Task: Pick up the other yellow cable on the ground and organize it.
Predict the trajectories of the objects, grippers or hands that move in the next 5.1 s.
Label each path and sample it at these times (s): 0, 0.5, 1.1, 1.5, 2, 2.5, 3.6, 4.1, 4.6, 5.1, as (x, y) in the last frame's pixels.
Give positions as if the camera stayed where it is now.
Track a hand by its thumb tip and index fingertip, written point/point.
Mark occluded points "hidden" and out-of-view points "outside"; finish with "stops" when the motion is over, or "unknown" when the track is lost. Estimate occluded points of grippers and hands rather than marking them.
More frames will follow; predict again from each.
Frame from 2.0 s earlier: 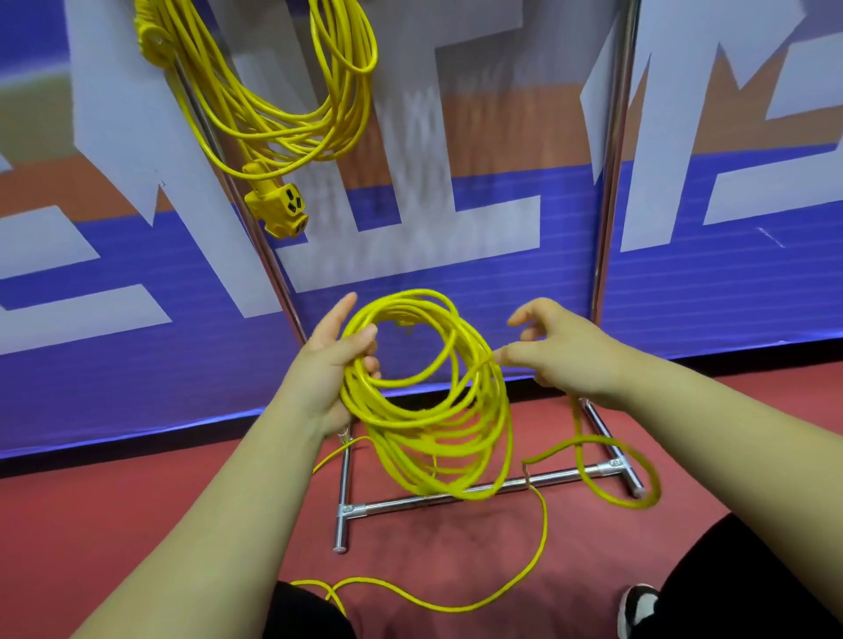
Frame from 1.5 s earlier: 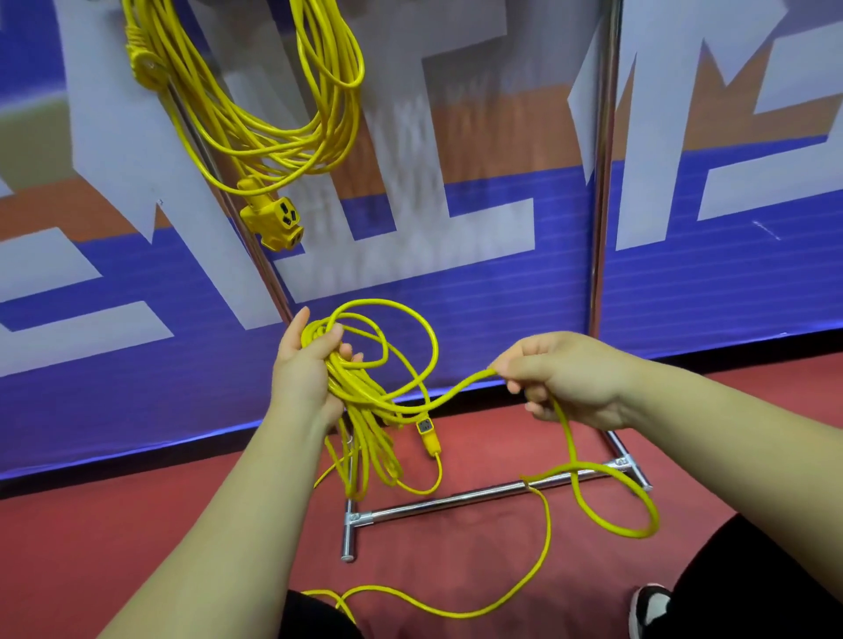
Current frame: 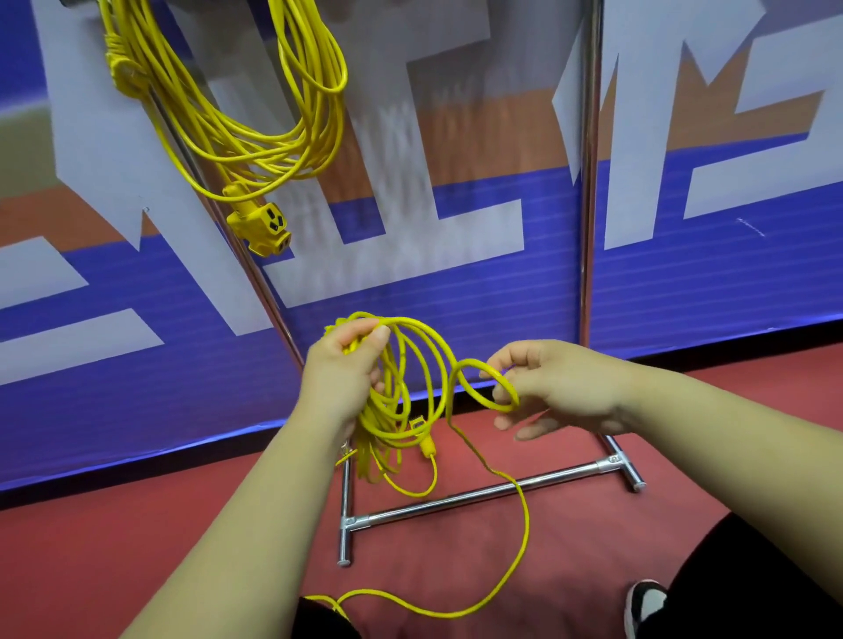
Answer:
yellow extension cable: (395, 393) (374, 402) (348, 403) (303, 379) (305, 418) (311, 429) (405, 430) (438, 442) (441, 444) (414, 439)
left hand: (384, 330)/(387, 325) (358, 326)/(362, 325) (316, 322)/(319, 321) (234, 310)/(237, 310) (277, 347)/(270, 332) (285, 358)/(276, 343) (363, 345)/(383, 333) (432, 394)/(411, 317) (415, 361)/(425, 331) (405, 357)/(392, 334)
right hand: (494, 395)/(484, 385) (481, 316)/(486, 369) (506, 382)/(504, 341) (535, 440)/(516, 428) (545, 352)/(540, 348) (576, 401)/(568, 409) (554, 406)/(548, 412) (502, 349)/(490, 338) (482, 343)/(477, 335) (428, 412)/(430, 390)

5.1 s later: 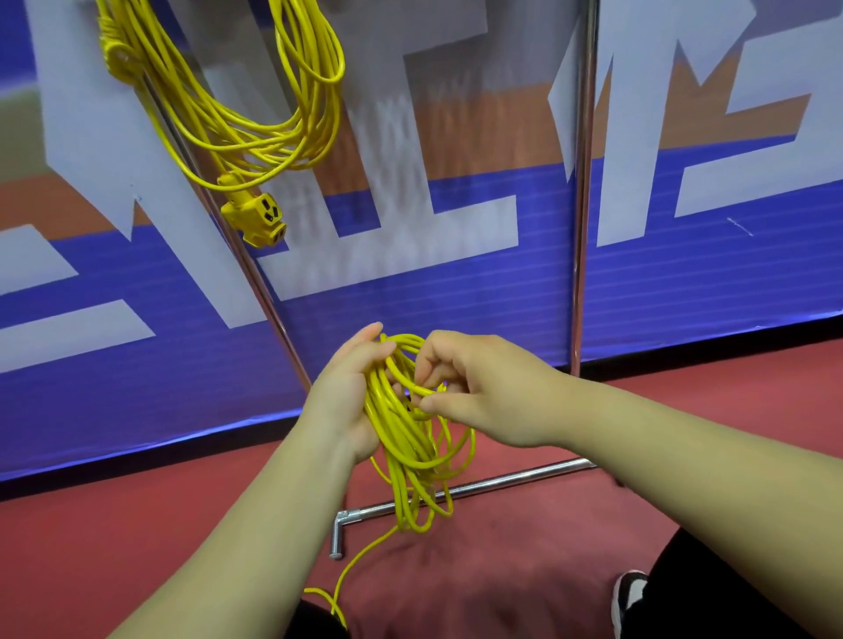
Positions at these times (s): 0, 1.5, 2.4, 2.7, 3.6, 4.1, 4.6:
yellow extension cable: (408, 428) (408, 401) (444, 415) (450, 410) (413, 428) (397, 417) (419, 420)
left hand: (400, 348)/(387, 326) (346, 342)/(364, 273) (403, 383)/(395, 312) (407, 370)/(389, 287) (414, 397)/(414, 314) (370, 404)/(389, 284) (372, 404)/(384, 285)
right hand: (423, 401)/(425, 380) (419, 362)/(451, 292) (482, 373)/(444, 279) (469, 359)/(461, 255) (423, 372)/(427, 282) (432, 379)/(415, 276) (440, 381)/(402, 292)

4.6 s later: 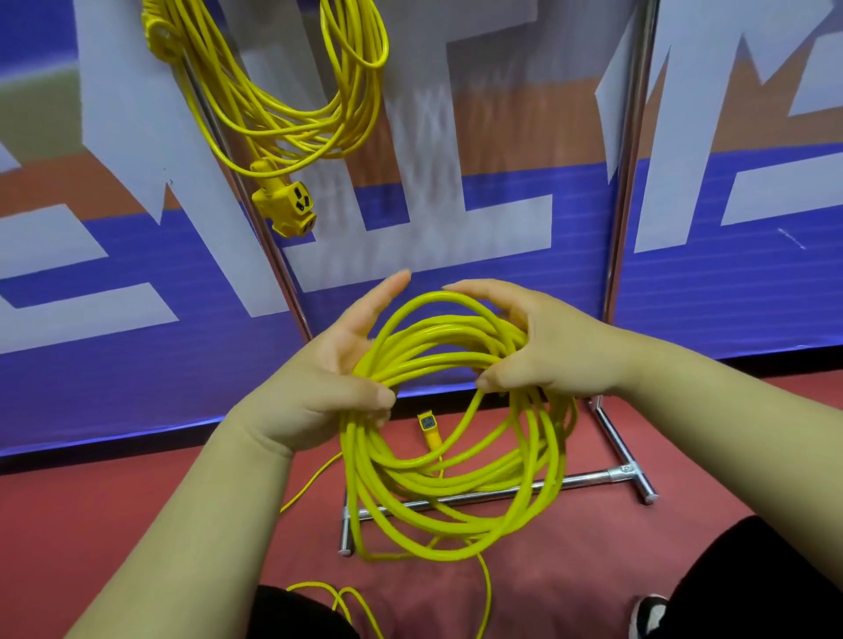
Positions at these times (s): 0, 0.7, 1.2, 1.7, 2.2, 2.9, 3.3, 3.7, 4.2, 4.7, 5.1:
yellow extension cable: (452, 428) (470, 403) (482, 401) (475, 395) (412, 354) (336, 338) (298, 387) (285, 393) (391, 424) (419, 415) (339, 351)
left hand: (403, 409)/(421, 283) (414, 344)/(388, 288) (415, 366)/(400, 261) (418, 341)/(431, 270) (366, 299)/(327, 252) (268, 294)/(241, 284) (283, 324)/(253, 288) (237, 334)/(222, 308) (397, 345)/(405, 339) (429, 341)/(437, 334) (290, 278)/(300, 277)
right hand: (475, 388)/(439, 291) (512, 361)/(462, 306) (514, 350)/(469, 308) (510, 309)/(480, 260) (498, 318)/(513, 283) (361, 476)/(387, 451) (425, 428)/(435, 410) (475, 421)/(477, 416) (489, 352)/(483, 353) (464, 345)/(459, 340) (492, 404)/(492, 393)

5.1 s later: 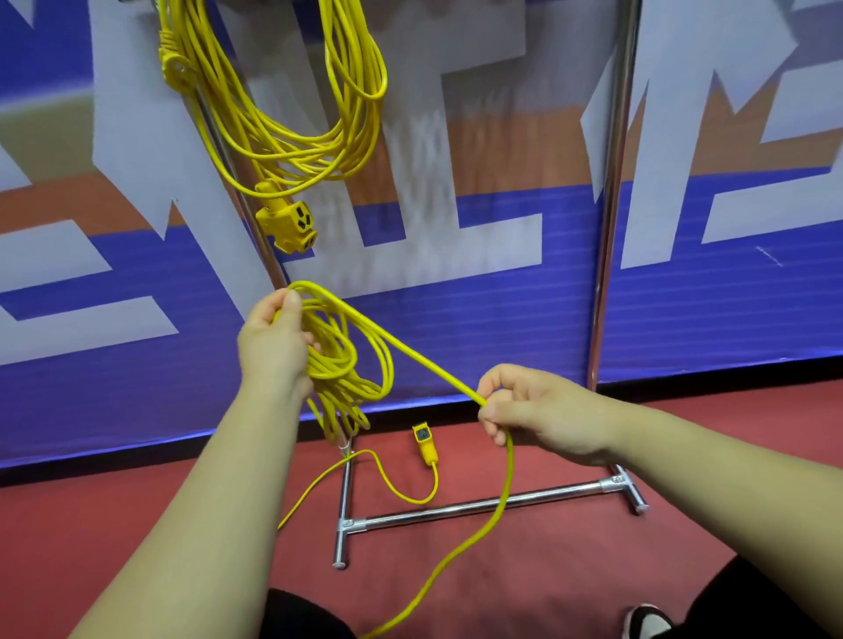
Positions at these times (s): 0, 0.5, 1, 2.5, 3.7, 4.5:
yellow extension cable: (337, 362) (336, 327) (379, 354) (438, 434) (455, 434) (383, 383)
left hand: (292, 293)/(300, 292) (265, 242)/(269, 242) (333, 270)/(334, 264) (422, 352)/(428, 315) (396, 330)/(449, 341) (330, 315)/(307, 305)
right hand: (483, 413)/(483, 403) (585, 486)/(575, 476) (610, 354)/(583, 352) (565, 375)/(556, 380) (450, 377)/(451, 380) (499, 456)/(505, 442)

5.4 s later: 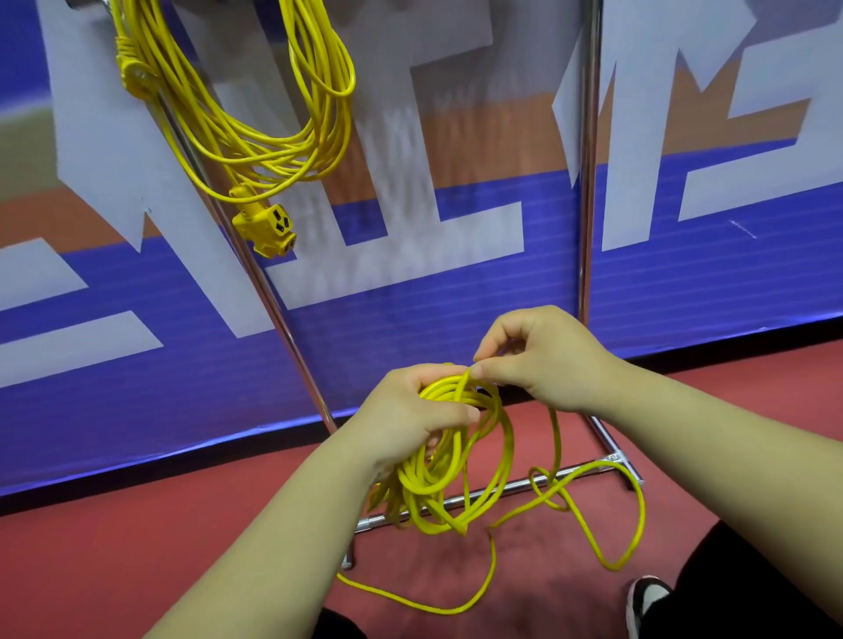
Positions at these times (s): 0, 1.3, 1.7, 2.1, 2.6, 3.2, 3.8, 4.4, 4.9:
yellow extension cable: (445, 455) (347, 404) (352, 404) (340, 402) (345, 415) (387, 398) (463, 426) (487, 443) (494, 433)
left hand: (479, 414)/(485, 378) (330, 364)/(313, 324) (316, 361)/(292, 334) (301, 366)/(275, 342) (329, 354)/(300, 334) (349, 331)/(336, 301) (454, 353)/(455, 319) (435, 332)/(452, 315) (426, 328)/(452, 313)
right hand: (470, 371)/(481, 364) (553, 376)/(549, 358) (560, 341)/(541, 335) (597, 412)/(581, 409) (585, 342)/(573, 344) (643, 434)/(641, 443) (559, 350)/(539, 344) (517, 314)/(509, 296) (492, 343)/(465, 316)

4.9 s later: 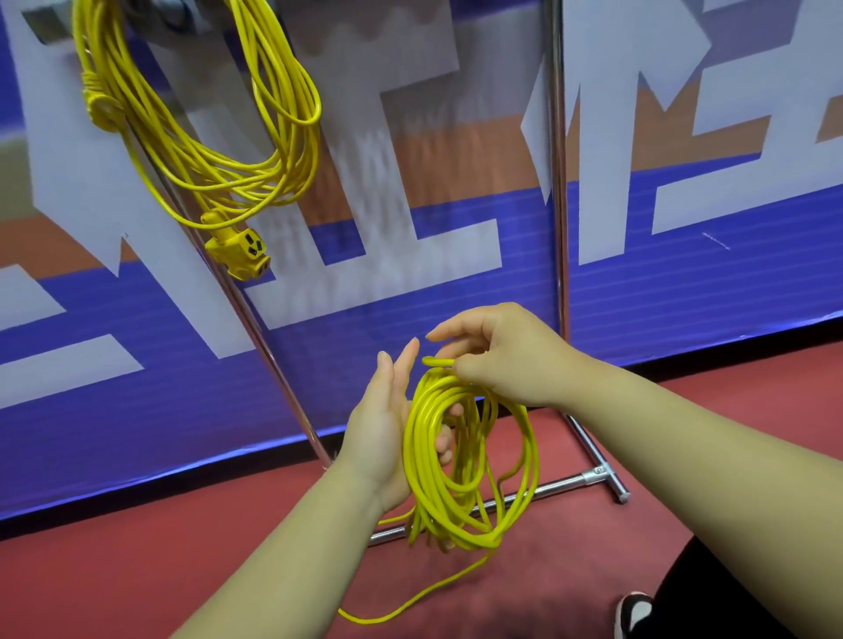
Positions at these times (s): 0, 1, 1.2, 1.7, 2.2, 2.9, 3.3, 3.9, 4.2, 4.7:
yellow extension cable: (461, 455) (427, 410) (420, 406) (367, 398) (359, 409) (329, 412) (335, 419) (395, 441) (398, 437) (377, 406)
left hand: (391, 350)/(420, 334) (413, 346)/(397, 346) (400, 354)/(382, 341) (343, 336)/(330, 337) (328, 342)/(315, 345) (276, 344)/(266, 353) (286, 349)/(278, 356) (335, 362)/(357, 373) (362, 344)/(383, 356) (342, 352)/(326, 311)
right hand: (458, 364)/(432, 337) (474, 373)/(446, 340) (478, 372)/(450, 339) (506, 354)/(490, 343) (531, 366)/(506, 345) (494, 414)/(475, 378) (499, 399)/(477, 364) (476, 419)/(438, 393) (476, 462)/(432, 446) (505, 463)/(478, 434)

